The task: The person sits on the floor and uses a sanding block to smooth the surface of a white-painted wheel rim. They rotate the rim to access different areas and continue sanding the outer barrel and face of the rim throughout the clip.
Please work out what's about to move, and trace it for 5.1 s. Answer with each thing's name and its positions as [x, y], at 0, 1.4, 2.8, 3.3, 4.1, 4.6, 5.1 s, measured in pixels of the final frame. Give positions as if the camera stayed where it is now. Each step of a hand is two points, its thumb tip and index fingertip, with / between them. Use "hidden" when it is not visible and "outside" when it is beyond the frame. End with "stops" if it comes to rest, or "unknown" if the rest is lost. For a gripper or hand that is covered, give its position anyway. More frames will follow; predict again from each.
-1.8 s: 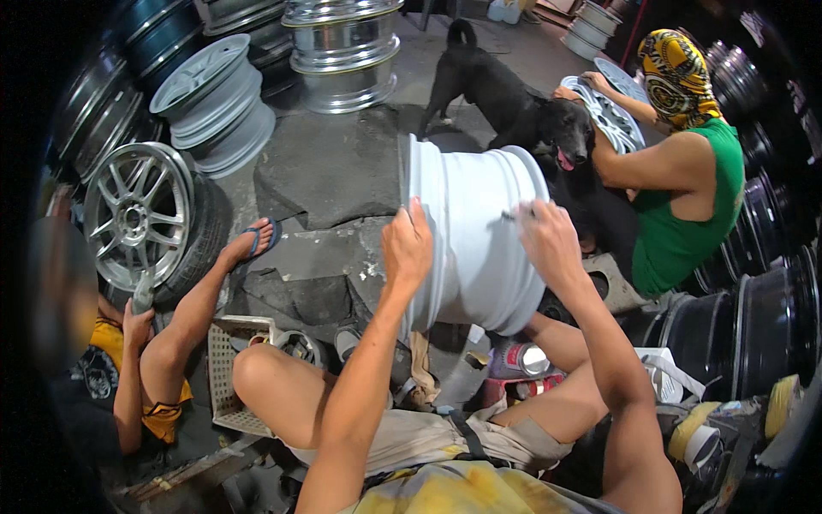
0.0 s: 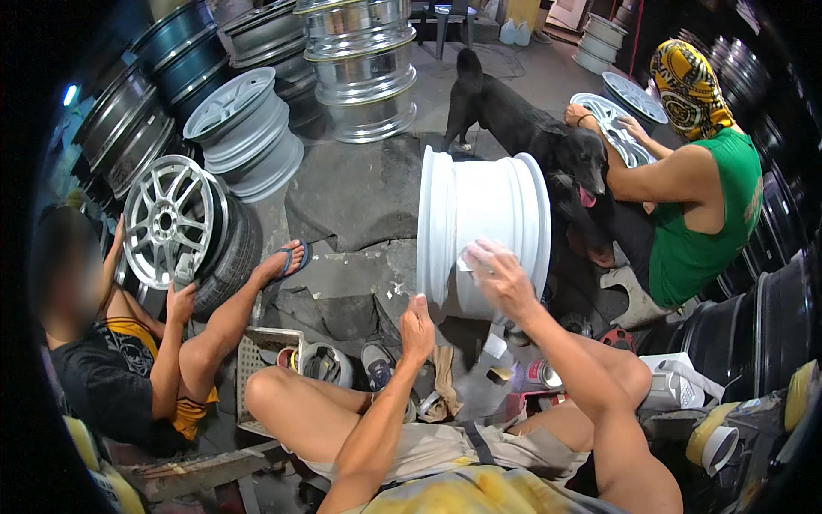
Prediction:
white-painted wheel rim: [483, 234] [514, 255] [486, 230] [492, 231] [485, 221] [497, 227] [488, 218]
small pale sandpaper piece: [470, 258] [453, 161] [472, 177] [508, 161] [519, 171] [515, 151] [558, 273]
left hand: [421, 298]/[426, 305] [420, 243]/[438, 266] [430, 216]/[430, 232] [433, 222]/[435, 242] [438, 172]/[430, 189] [443, 192]/[436, 210] [441, 160]/[435, 176]
right hand: [477, 252]/[474, 242] [444, 160]/[447, 167] [474, 188]/[478, 180] [516, 172]/[518, 170] [517, 187]/[520, 180] [513, 154]/[521, 154] [553, 280]/[555, 265]

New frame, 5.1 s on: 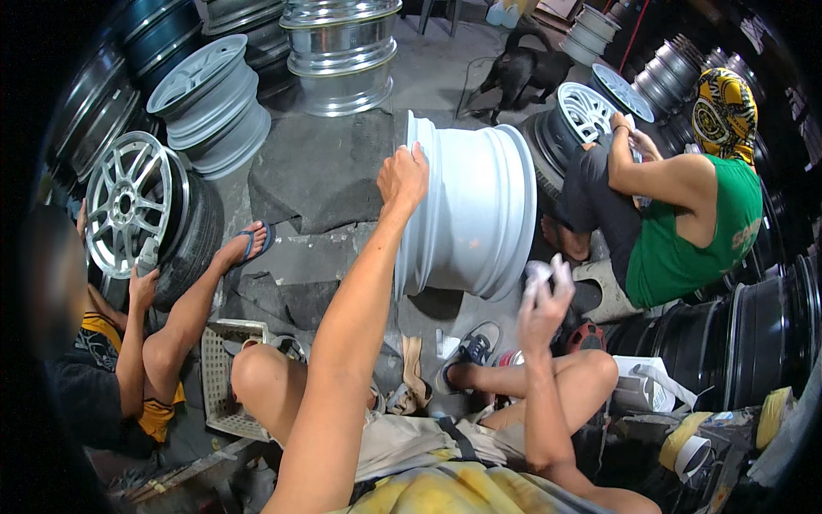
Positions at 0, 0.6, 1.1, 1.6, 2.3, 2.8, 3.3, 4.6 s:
white-painted wheel rim: [465, 208] [458, 225] [477, 226] [462, 221] [478, 219] [479, 220] [465, 215] [459, 234]
small pale sandpaper piece: [537, 272] [494, 144] [522, 139] [502, 174] [487, 136] [459, 139] [421, 185] hidden
left hand: [418, 144]/[409, 160] [415, 191]/[406, 207] [422, 210]/[414, 225] [414, 193]/[407, 209] [431, 185]/[422, 203] [420, 194]/[414, 213] [388, 181]/[405, 206] [408, 174]/[394, 188]
right hand: [531, 279]/[534, 264] [510, 155]/[514, 158] [528, 145]/[528, 146] [500, 184]/[499, 178] [487, 145]/[493, 147] [455, 146]/[460, 148] [422, 191]/[422, 183] [421, 391]/[419, 385]

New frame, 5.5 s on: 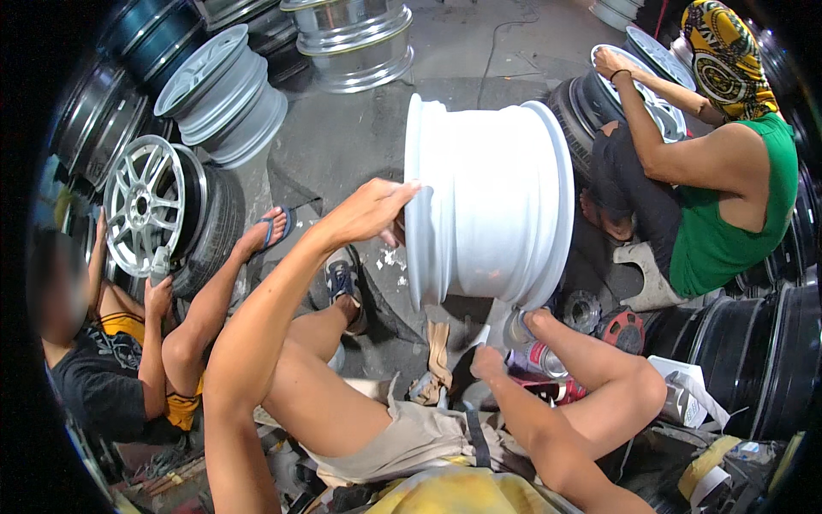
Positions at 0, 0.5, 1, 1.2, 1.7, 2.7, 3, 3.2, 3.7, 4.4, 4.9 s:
small flat sanding block: hidden [425, 331] [479, 271] [488, 256] [485, 205] [475, 230] [458, 227] [452, 220] [439, 197] stops
left hand: [415, 180]/[406, 219] [414, 169]/[416, 203] [431, 197]/[423, 236] [410, 109]/[405, 156] [424, 105]/[416, 113] [419, 122]/[411, 139] [420, 123]/[412, 140] [418, 119]/[412, 138] [409, 114]/[413, 136] stops
right hand: [472, 360]/[481, 352] [428, 340]/[425, 331] [472, 286]/[473, 287] [488, 269]/[490, 272] [491, 224]/[495, 216] [473, 251]/[481, 243] [452, 242]/[453, 220] [455, 238]/[450, 214] [456, 229]/[440, 199] [454, 234]/[442, 208] [453, 223]/[442, 199]

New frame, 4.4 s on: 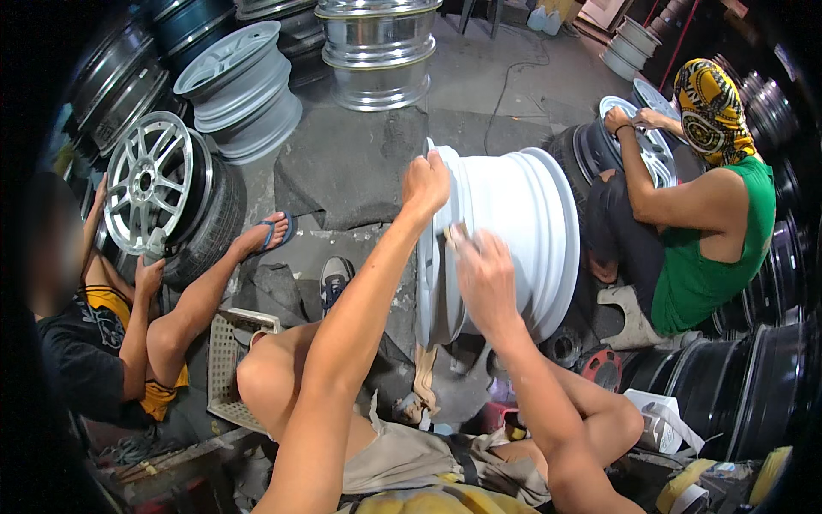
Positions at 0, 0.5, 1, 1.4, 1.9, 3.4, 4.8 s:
small flat sanding block: [456, 235] [459, 230] [462, 251] [466, 240] [466, 232] [467, 226] [476, 215]
right hand: [464, 262]/[457, 237] [464, 252]/[458, 229] [466, 260]/[459, 239] [465, 254]/[465, 235] [461, 256]/[462, 233] [468, 255]/[463, 228] [469, 236]/[469, 229]

